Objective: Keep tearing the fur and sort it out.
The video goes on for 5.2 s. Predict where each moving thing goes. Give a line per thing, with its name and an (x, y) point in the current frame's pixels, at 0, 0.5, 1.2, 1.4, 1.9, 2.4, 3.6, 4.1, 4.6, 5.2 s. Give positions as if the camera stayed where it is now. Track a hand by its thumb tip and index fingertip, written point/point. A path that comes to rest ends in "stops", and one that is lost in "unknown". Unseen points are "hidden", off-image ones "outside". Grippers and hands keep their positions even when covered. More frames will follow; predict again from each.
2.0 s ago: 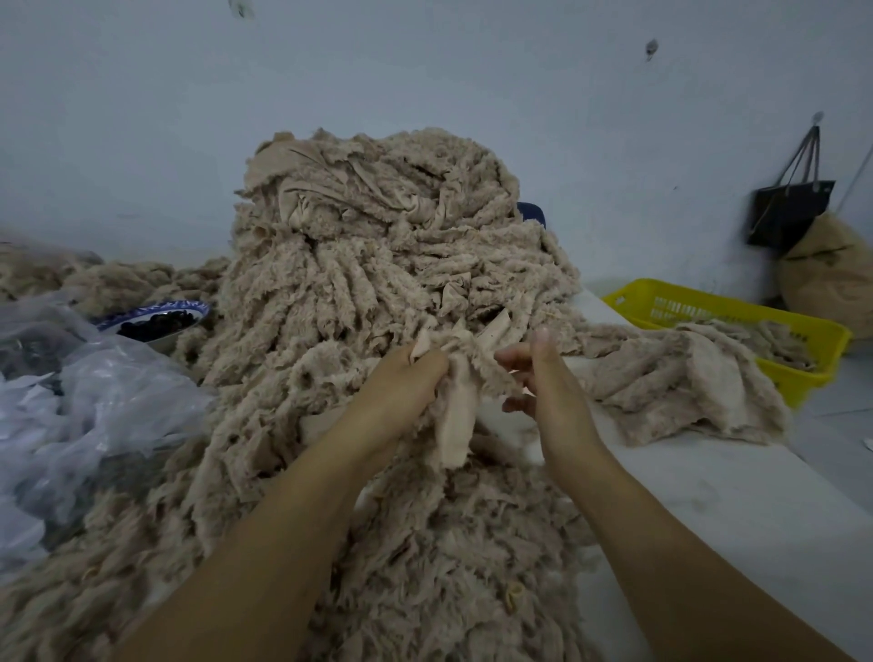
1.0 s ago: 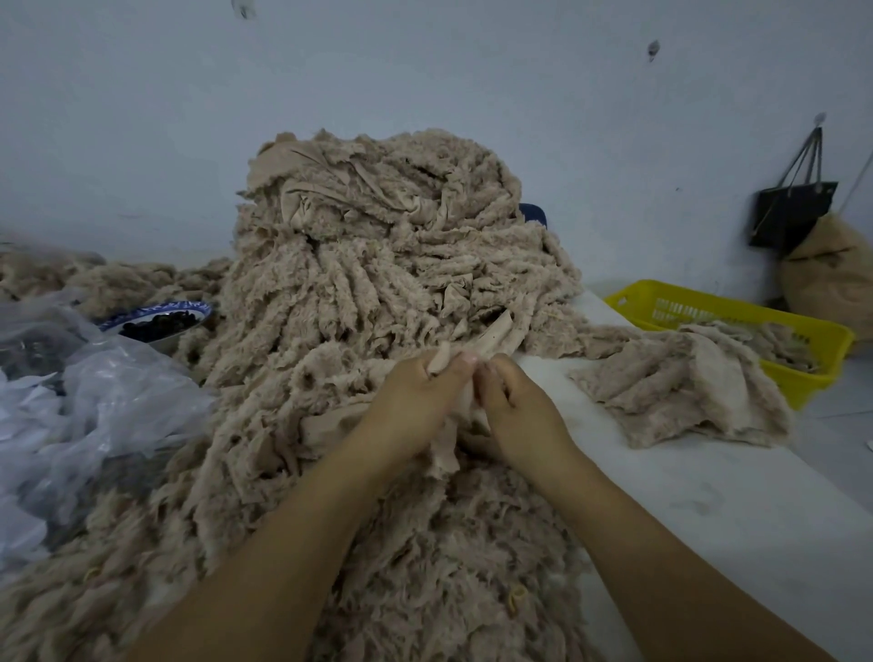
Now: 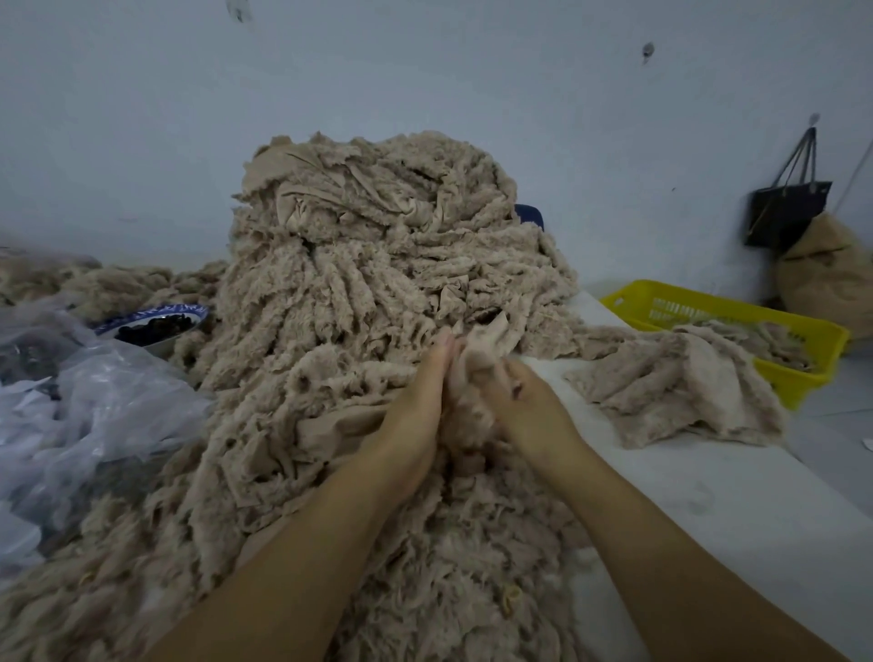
beige fur panel: hidden hidden hidden hidden hidden (451, 418) (473, 412) (490, 408) (468, 414) (512, 421)
left hand: (455, 327)/(489, 335) (463, 406)/(475, 407) (458, 394)/(468, 385) (404, 394)/(418, 364) (410, 353)/(425, 361) (400, 391)/(394, 411) (445, 402)/(423, 432) (457, 407)/(424, 439) (431, 379)/(423, 411) (461, 396)/(422, 433)
right hand: (474, 357)/(471, 358) (533, 373)/(518, 385) (516, 360)/(507, 375) (464, 387)/(462, 411) (453, 425)/(463, 439) (499, 383)/(482, 370) (507, 370)/(501, 375) (533, 363)/(530, 375) (447, 424)/(445, 423) (618, 370)/(601, 373)

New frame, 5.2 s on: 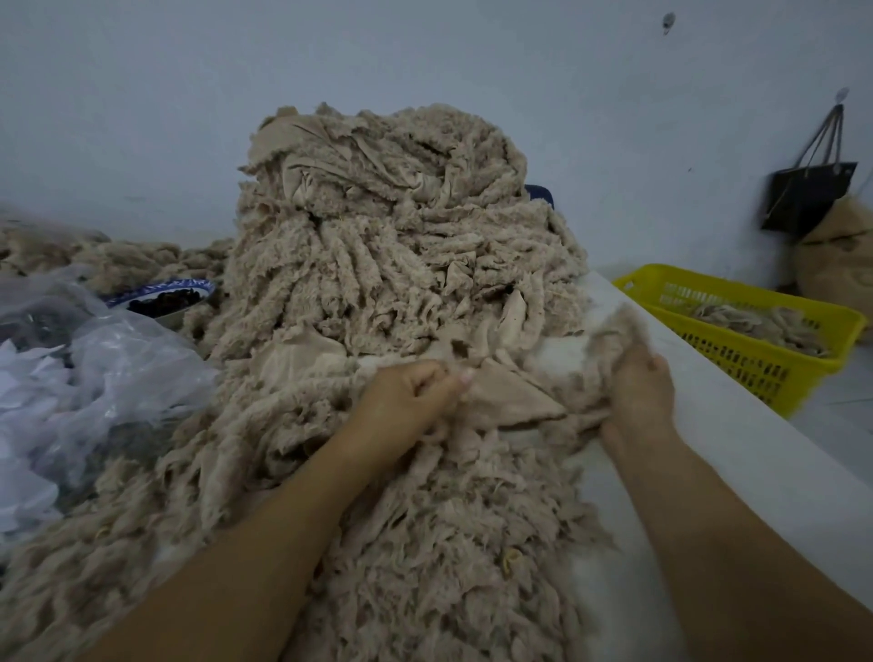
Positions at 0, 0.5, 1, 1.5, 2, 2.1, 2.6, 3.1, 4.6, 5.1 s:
beige fur panel: (518, 393) (501, 367) (517, 367) (501, 366) (511, 367) (507, 361) (504, 367) (417, 340) (412, 370) (436, 374)
long beige fur strip: (273, 414) (272, 416) (269, 416) (266, 417) (266, 417) (267, 417) (256, 413) (249, 414) stops
left hand: (467, 366)/(428, 402) (464, 349)/(487, 371) (442, 349)/(426, 396) (468, 349)/(477, 331) (443, 345)/(458, 385) (426, 337)/(448, 380) (442, 333)/(471, 375) (395, 312)/(421, 316) (419, 327)/(420, 349) (433, 345)/(468, 358)
right hand: (627, 345)/(610, 348) (520, 326)/(501, 328) (556, 326)/(547, 323) (520, 321)/(500, 323) (552, 318)/(538, 320) (548, 318)/(537, 314) (536, 318)/(517, 333) (473, 378)/(478, 390) (434, 388)/(443, 355) (473, 359)/(478, 355)

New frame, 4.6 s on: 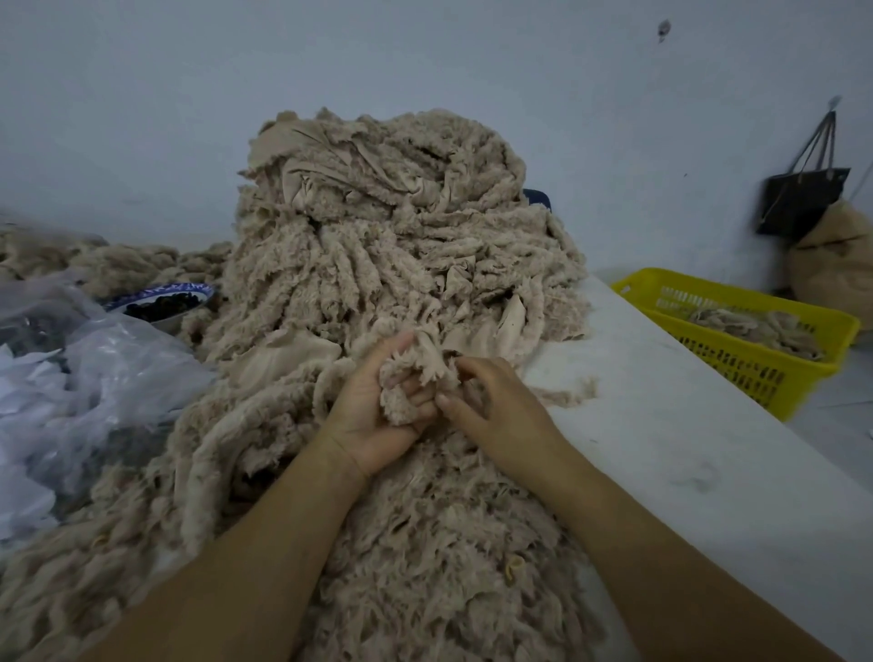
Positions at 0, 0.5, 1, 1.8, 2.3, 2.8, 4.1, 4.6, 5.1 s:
beige fur panel: (413, 375) (437, 379) (436, 373) (431, 380) (440, 379) (432, 371) (497, 348) (684, 336) hidden
left hand: (421, 332)/(421, 354) (434, 350)/(469, 363) (442, 358)/(461, 360) (443, 347)/(468, 354) (441, 346)/(461, 356) (412, 337)/(429, 348) (460, 336)/(481, 357) (438, 393)/(426, 358) (404, 350)/(408, 350)
right hand: (435, 393)/(444, 360) (475, 364)/(479, 360) (460, 384)/(463, 353) (442, 388)/(457, 412) (498, 343)/(476, 351) (484, 345)/(501, 392) (497, 341)/(482, 346) (459, 407)/(466, 429) (468, 405)/(513, 441)

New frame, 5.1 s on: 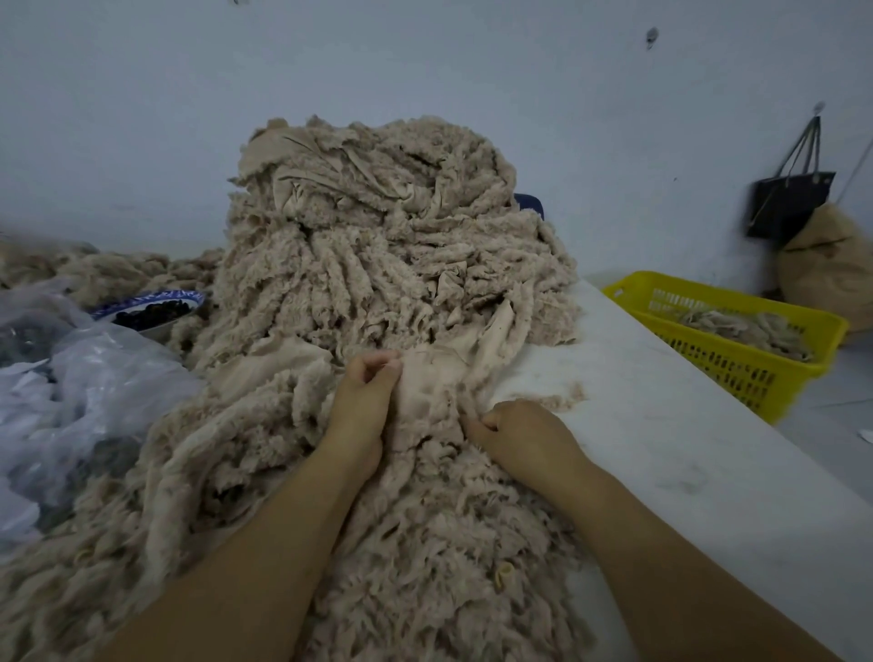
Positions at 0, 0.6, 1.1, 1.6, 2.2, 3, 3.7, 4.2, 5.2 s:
ragged beige fur panel: (430, 389) (473, 396) (473, 374) (404, 385) (451, 383) (508, 385) (446, 373) (453, 381) (437, 386)
left hand: (396, 357)/(399, 357) (484, 390)/(492, 364) (368, 390)/(371, 383) (402, 373)/(404, 370) (387, 380)/(385, 387) (434, 345)/(438, 374) (385, 330)/(431, 344) (475, 361)/(483, 387) (411, 334)/(433, 339)
right hand: (460, 412)/(505, 448) (481, 369)/(489, 403) (610, 344)/(589, 366) (434, 376)/(449, 365) (496, 374)/(531, 389) (544, 374)/(552, 374) (439, 395)/(457, 435) (479, 365)/(501, 391) (508, 344)/(508, 336)

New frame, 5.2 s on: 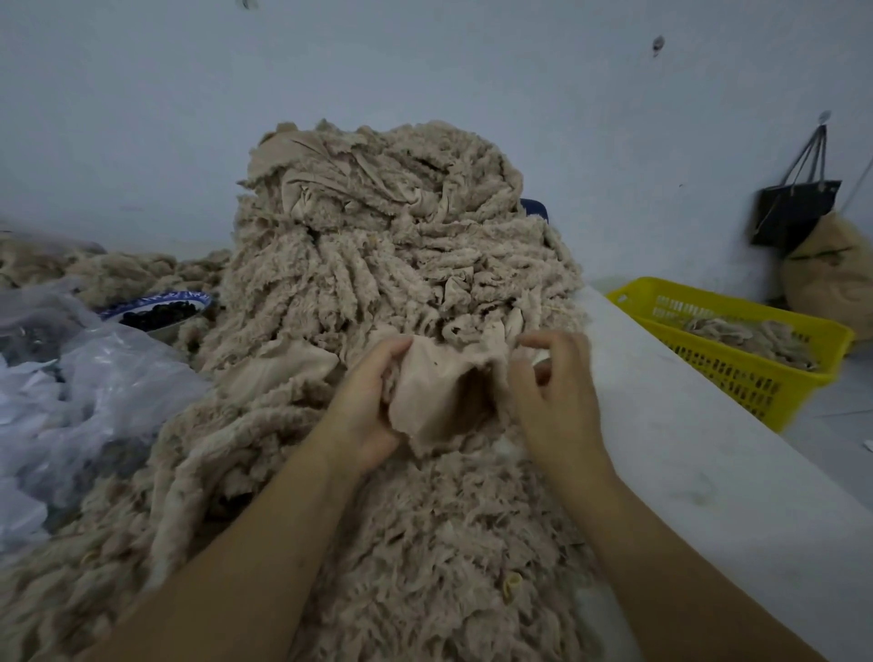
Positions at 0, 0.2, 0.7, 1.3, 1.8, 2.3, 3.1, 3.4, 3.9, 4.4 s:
ragged beige fur panel: (443, 390) (460, 395) (469, 391) (466, 372) (487, 403) (483, 391) (408, 349) (429, 376) (448, 384) (465, 399)
left hand: (418, 339)/(440, 343) (455, 400)/(479, 391) (475, 357)/(496, 382) (456, 359)/(471, 348) (483, 367)/(499, 377) (464, 363)/(484, 354) (388, 324)/(408, 313) (409, 312)/(428, 336) (435, 343)/(450, 347) (499, 385)/(490, 401)
right hand: (515, 349)/(515, 342) (486, 357)/(463, 400) (484, 368)/(496, 377) (468, 372)/(478, 412) (521, 345)/(508, 352) (556, 367)/(560, 370) (440, 418)/(461, 435) (488, 365)/(507, 392) (501, 372)/(490, 383) (482, 378)/(473, 373)

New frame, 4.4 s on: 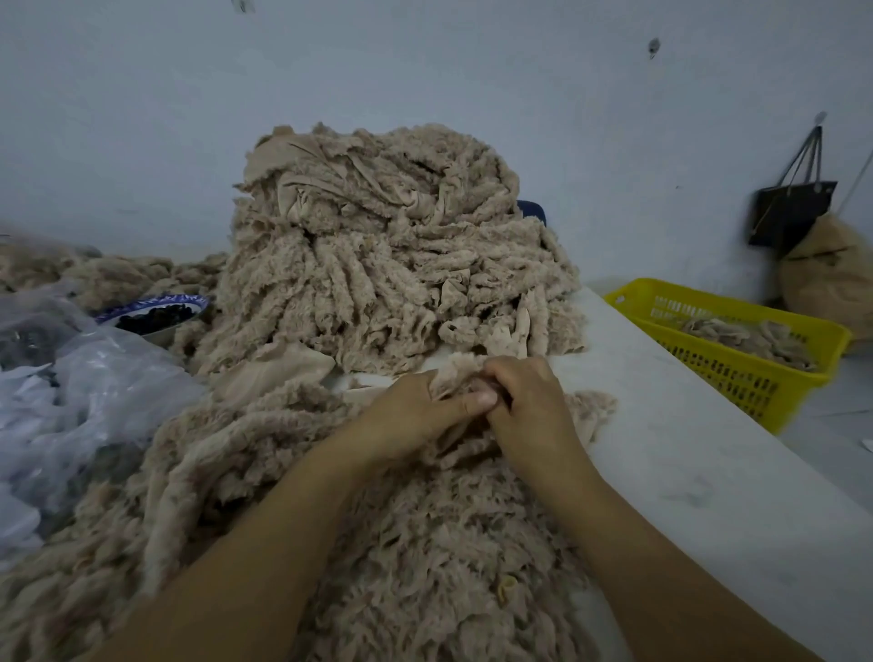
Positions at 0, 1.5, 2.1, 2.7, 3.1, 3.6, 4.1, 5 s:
ragged beige fur panel: (461, 403) (442, 393) (374, 367) (453, 366) (442, 374) (464, 391) (456, 387) (733, 386)
left hand: (495, 388)/(486, 404) (435, 345)/(462, 349) (371, 326)/(394, 336) (417, 327)/(426, 343) (425, 326)/(440, 340) (475, 341)/(483, 376) (459, 350)/(458, 358) (468, 385)/(462, 408)
right hand: (478, 381)/(470, 376) (508, 395)/(500, 406) (508, 391)/(511, 407) (518, 359)/(514, 390) (470, 372)/(474, 386) (513, 352)/(492, 349) (465, 363)/(483, 318) (503, 397)/(505, 369)

